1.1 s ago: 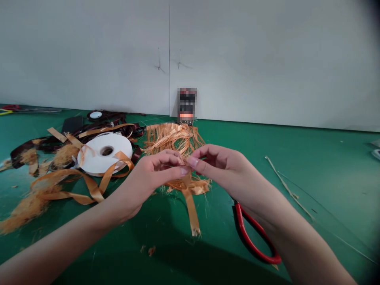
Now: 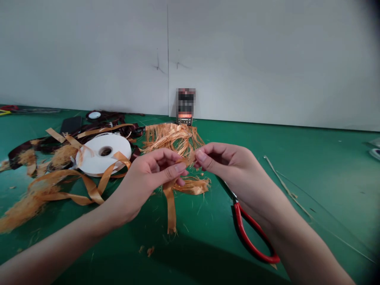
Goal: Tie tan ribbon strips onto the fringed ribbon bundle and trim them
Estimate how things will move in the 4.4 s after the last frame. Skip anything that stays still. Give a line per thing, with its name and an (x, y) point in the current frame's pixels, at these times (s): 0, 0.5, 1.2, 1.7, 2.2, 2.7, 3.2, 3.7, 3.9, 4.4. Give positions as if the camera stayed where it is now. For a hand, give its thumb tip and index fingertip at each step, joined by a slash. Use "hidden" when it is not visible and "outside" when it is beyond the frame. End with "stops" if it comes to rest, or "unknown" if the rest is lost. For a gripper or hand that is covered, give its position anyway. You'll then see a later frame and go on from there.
short tan ribbon strip: (170, 195) (171, 195) (163, 195) (169, 192) (170, 191) (167, 193) (171, 192) (180, 202) (179, 202) (182, 204)
left hand: (187, 165)/(182, 163) (187, 161)/(183, 162) (189, 165)/(184, 166) (184, 162)/(179, 164) (187, 162)/(182, 165) (182, 160)/(177, 164) (183, 159)/(183, 163) (188, 165)/(183, 165) (186, 164)/(181, 167) (189, 166)/(184, 171)
right hand: (191, 153)/(196, 163) (189, 162)/(197, 144) (194, 159)/(199, 145) (202, 152)/(210, 138) (194, 163)/(200, 145) (200, 153)/(211, 139) (188, 161)/(199, 143) (188, 165)/(195, 145) (189, 165)/(197, 145) (193, 171)/(200, 146)

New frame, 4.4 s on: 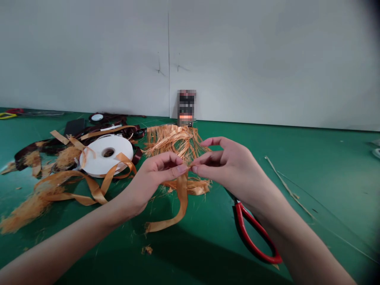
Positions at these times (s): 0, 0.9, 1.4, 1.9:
short tan ribbon strip: (183, 202) (185, 195) (186, 196) (177, 195)
left hand: (190, 166)/(185, 170) (189, 163)/(184, 169) (190, 170)/(185, 162) (188, 165)/(182, 159)
right hand: (194, 170)/(200, 147) (192, 162)/(199, 142) (198, 157)/(206, 142) (213, 196)/(215, 193)

